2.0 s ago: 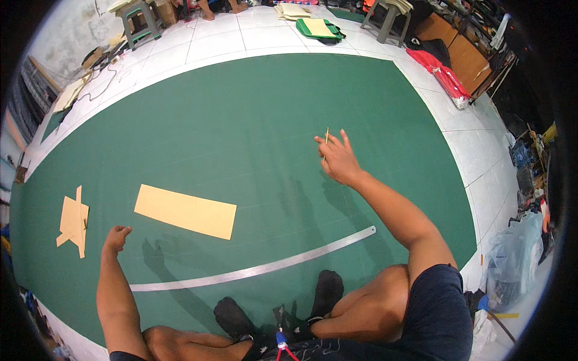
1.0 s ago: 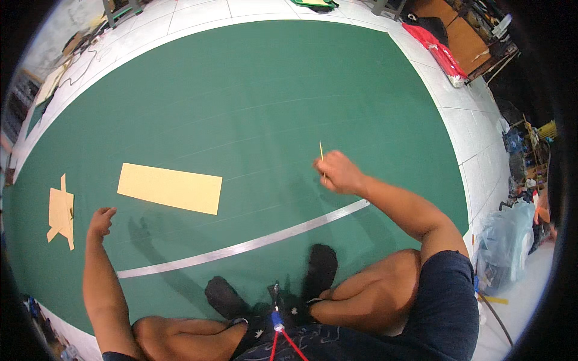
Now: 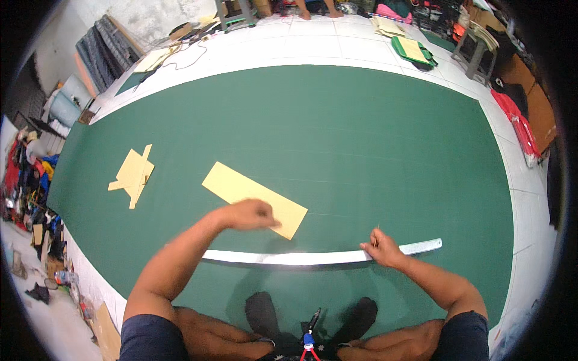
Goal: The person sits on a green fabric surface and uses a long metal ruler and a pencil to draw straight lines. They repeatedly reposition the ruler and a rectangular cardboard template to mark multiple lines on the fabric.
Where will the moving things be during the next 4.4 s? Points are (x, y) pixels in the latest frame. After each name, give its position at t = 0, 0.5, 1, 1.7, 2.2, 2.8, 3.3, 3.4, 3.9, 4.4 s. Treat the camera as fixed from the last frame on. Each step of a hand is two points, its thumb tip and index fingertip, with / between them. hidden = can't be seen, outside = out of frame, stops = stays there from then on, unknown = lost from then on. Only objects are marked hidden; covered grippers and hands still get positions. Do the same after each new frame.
long metal ruler: (312, 259) (336, 179) (364, 162) (355, 149) stops
narrow rectangular cardboard template: (253, 197) (252, 197) (254, 197) (257, 200) (278, 197) (447, 136) (433, 145) stops
thin yellow pencil: (376, 237) (393, 197) (422, 186) (323, 219) (337, 204) (373, 178) (400, 157) (360, 158) (196, 167) (160, 161)
left hand: (276, 229)/(268, 227) (279, 236)/(290, 208) (293, 239)/(296, 212) (302, 238)/(299, 222) (323, 216)/(320, 192) (179, 246)/(174, 237) (175, 253)/(166, 248) (178, 243)/(166, 240) (186, 244)/(171, 243) (191, 245)/(178, 246)
right hand: (362, 247)/(374, 244) (375, 209)/(391, 202) (402, 194)/(411, 188) (310, 234)/(318, 225) (329, 204)/(338, 199) (477, 166)/(475, 170) (384, 170)/(390, 162) (349, 172)/(354, 163) (194, 179)/(198, 172) (157, 172)/(159, 164)

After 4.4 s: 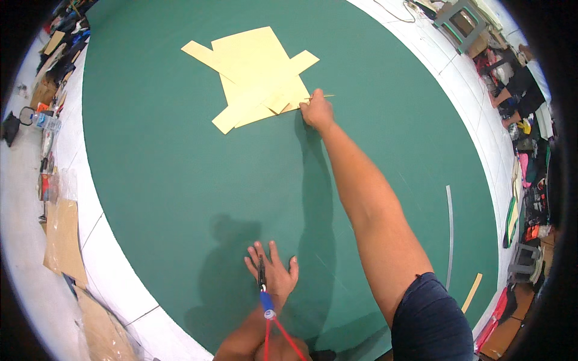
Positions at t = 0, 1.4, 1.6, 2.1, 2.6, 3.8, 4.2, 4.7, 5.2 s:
wide rectangular cardboard template: (258, 76) (420, 302) (399, 329) (380, 349) (375, 353) stops
thin yellow pencil: (319, 97) (397, 343) outside outside outside (373, 344) (373, 342) (373, 342) (386, 328)
left hand: (292, 259)/(269, 243) (264, 226)/(244, 210) (319, 262)/(319, 244) (333, 346)/(347, 338) (326, 350)/(342, 344) (327, 347)/(346, 334) (327, 346)/(346, 332) (329, 348)/(347, 333) (332, 349)/(351, 335)
right hand: (302, 105)/(313, 98) (392, 348)/(395, 346) outside outside outside (363, 346)/(374, 338) (362, 344)/(373, 336) (363, 344)/(373, 336) (387, 330)/(384, 322)

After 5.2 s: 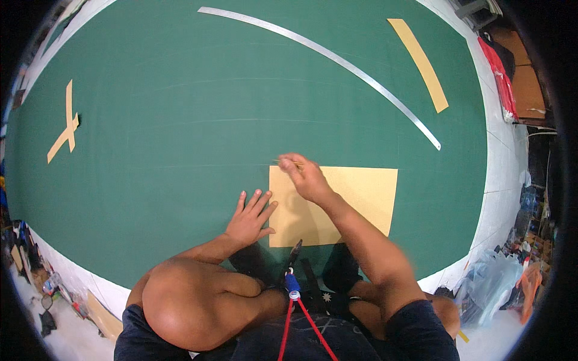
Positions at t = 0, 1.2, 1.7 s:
wide rectangular cardboard template: (334, 206) (285, 182) (205, 202)
thin yellow pencil: (289, 162) (335, 152) (264, 204)
left hand: (273, 232)/(275, 202) (227, 209)/(221, 181) (160, 216)/(142, 199)
right hand: (286, 163)/(282, 159) (327, 159)/(327, 148) (265, 217)/(258, 205)

